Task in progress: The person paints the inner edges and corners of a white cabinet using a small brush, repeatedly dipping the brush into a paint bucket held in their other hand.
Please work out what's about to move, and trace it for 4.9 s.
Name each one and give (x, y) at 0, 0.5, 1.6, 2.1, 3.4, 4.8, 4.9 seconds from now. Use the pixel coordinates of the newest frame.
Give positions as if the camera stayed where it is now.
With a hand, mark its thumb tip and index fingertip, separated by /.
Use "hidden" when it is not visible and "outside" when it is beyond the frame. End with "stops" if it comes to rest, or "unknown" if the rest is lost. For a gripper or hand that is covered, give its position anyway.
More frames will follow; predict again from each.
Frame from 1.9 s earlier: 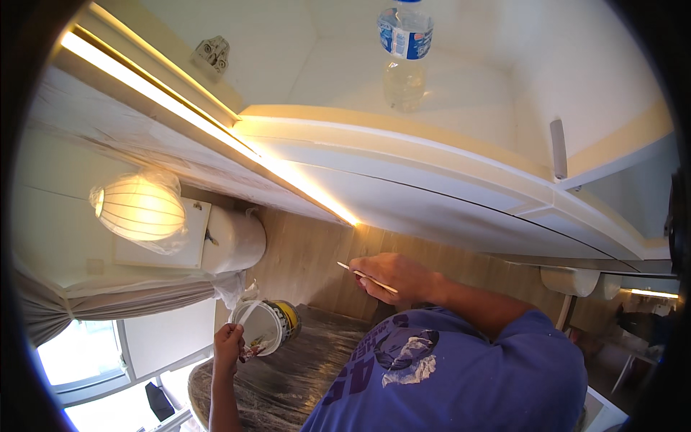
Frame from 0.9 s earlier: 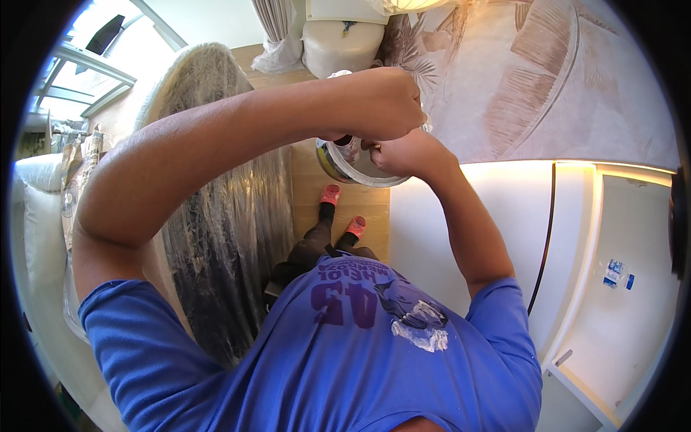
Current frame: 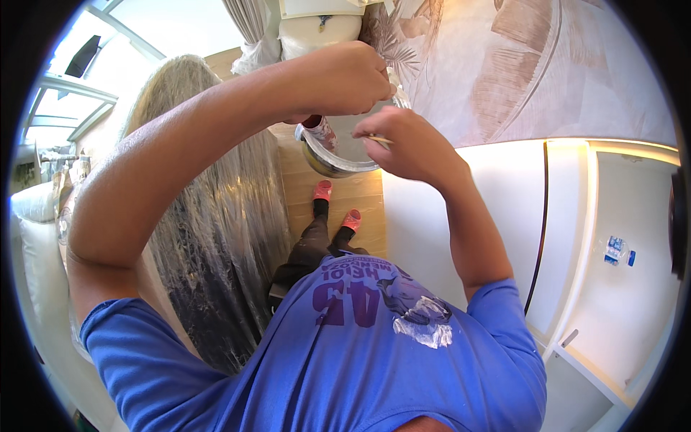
white paint bucket: (343, 143) (346, 131) (361, 129) (349, 129) (343, 127) stops
thin wooden paintbrush: (374, 137) (431, 160) (617, 249) (619, 224) (611, 218) (607, 222) (608, 223)
left hand: (388, 101)/(373, 101) (378, 96)/(367, 99) (363, 89)/(351, 98) (355, 83)/(342, 90) (352, 82)/(338, 87) stops
right hand: (372, 138)/(363, 135) (421, 161)/(421, 152) (610, 234)/(611, 230) (610, 212)/(609, 212) (601, 208)/(603, 208) (599, 215)/(601, 213) (599, 216)/(601, 213)

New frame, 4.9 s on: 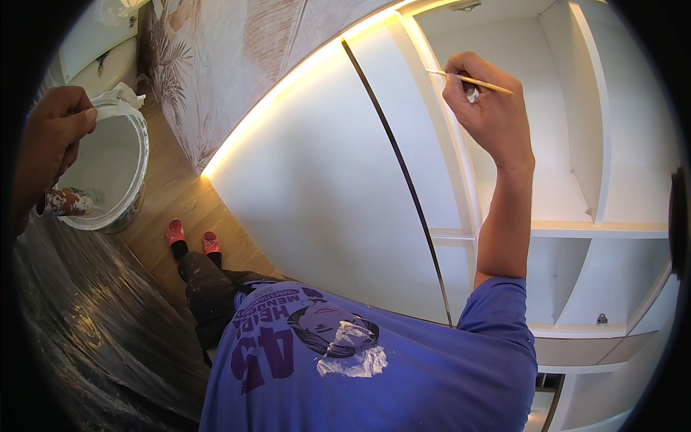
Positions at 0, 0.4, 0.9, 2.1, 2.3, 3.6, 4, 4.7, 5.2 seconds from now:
thin wooden paintbrush: (470, 80) (467, 75) (466, 79) (467, 84) (468, 90) (470, 96) (470, 95) (462, 77) (468, 80)
right hand: (452, 78)/(454, 73) (450, 71)/(451, 67) (449, 75)/(451, 71) (450, 78)/(452, 76) (455, 86)/(456, 82) (456, 92)/(458, 88) (455, 92)/(457, 87) (447, 74)/(449, 70) (450, 76)/(452, 72)

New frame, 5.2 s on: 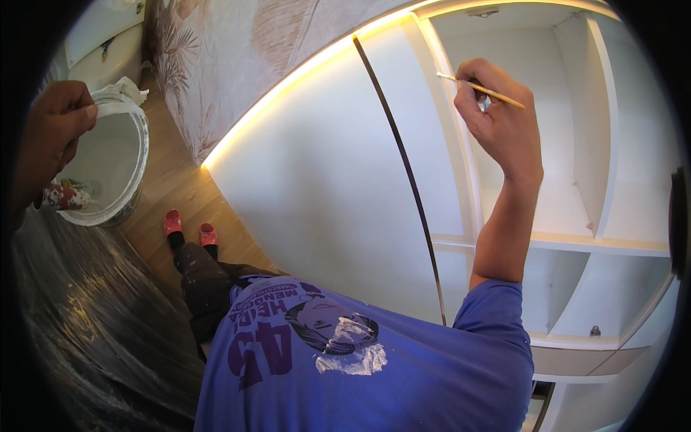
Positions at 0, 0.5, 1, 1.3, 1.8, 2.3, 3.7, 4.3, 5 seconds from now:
thin wooden paintbrush: (482, 89) (485, 84) (489, 108) (490, 95) (484, 84) (494, 104) (466, 82) (496, 127) (298, 202)
right hand: (464, 83)/(467, 79) (468, 79)/(469, 76) (474, 103)/(476, 99) (472, 92)/(474, 90) (469, 79)/(468, 76) (477, 103)/(478, 101) (458, 78)/(454, 66) (481, 118)/(489, 107) (291, 202)/(289, 191)

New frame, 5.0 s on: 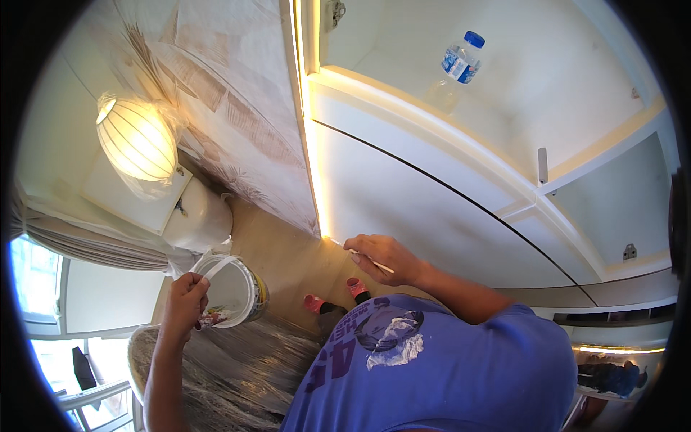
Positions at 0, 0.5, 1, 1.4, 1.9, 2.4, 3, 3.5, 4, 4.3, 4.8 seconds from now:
white paint bucket: (229, 292) (214, 304) (213, 317) (207, 309) (204, 309) (199, 294) (199, 288) (209, 285) stops
thin wooden paintbrush: (362, 256) (255, 301) (217, 297) (221, 291) (228, 284) (235, 275) (259, 271) (405, 115) (373, 68) (369, 70) (363, 69)
left hand: (206, 280)/(206, 288) (205, 279)/(207, 285) (193, 270)/(194, 275) (187, 268)/(190, 272) (184, 268)/(188, 273) (180, 265)/(186, 270) (178, 276)/(184, 287) (180, 277)/(185, 281) stops
right hand: (356, 258)/(351, 252) (255, 303)/(243, 301) (224, 299)/(220, 300) (228, 285)/(229, 287) (225, 286)/(223, 291) (237, 279)/(227, 282) (258, 280)/(247, 279) (372, 116)/(363, 108) (352, 80)/(351, 80) stops

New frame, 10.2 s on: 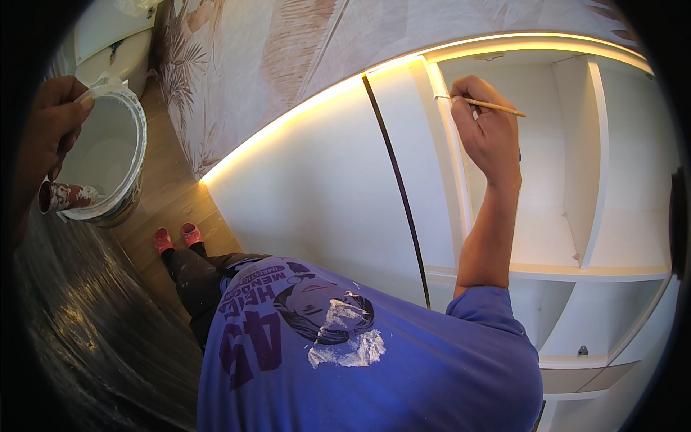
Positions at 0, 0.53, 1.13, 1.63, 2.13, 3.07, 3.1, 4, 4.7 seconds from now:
white paint bucket: (99, 158) (99, 159) (100, 159) (100, 158) (98, 164) (103, 158) (103, 157) (106, 153) (87, 176)
thin wooden paintbrush: (480, 104) (477, 103) (477, 98) (472, 96) (481, 96) (467, 145) (467, 144) (470, 143) (131, 177)
left hand: (86, 102)/(82, 116) (84, 104)/(80, 117) (86, 100)/(81, 117) (87, 99)/(82, 116) (86, 102)/(80, 119) (84, 109)/(82, 127) (84, 109)/(82, 127) (89, 107)/(83, 127) (97, 113)/(90, 141)
right hand: (462, 99)/(461, 100) (460, 96)/(458, 96) (458, 89)/(456, 88) (457, 89)/(455, 88) (462, 89)/(457, 87) (459, 130)/(462, 112) (458, 128)/(461, 110) (459, 125)/(472, 107) (123, 183)/(116, 174)

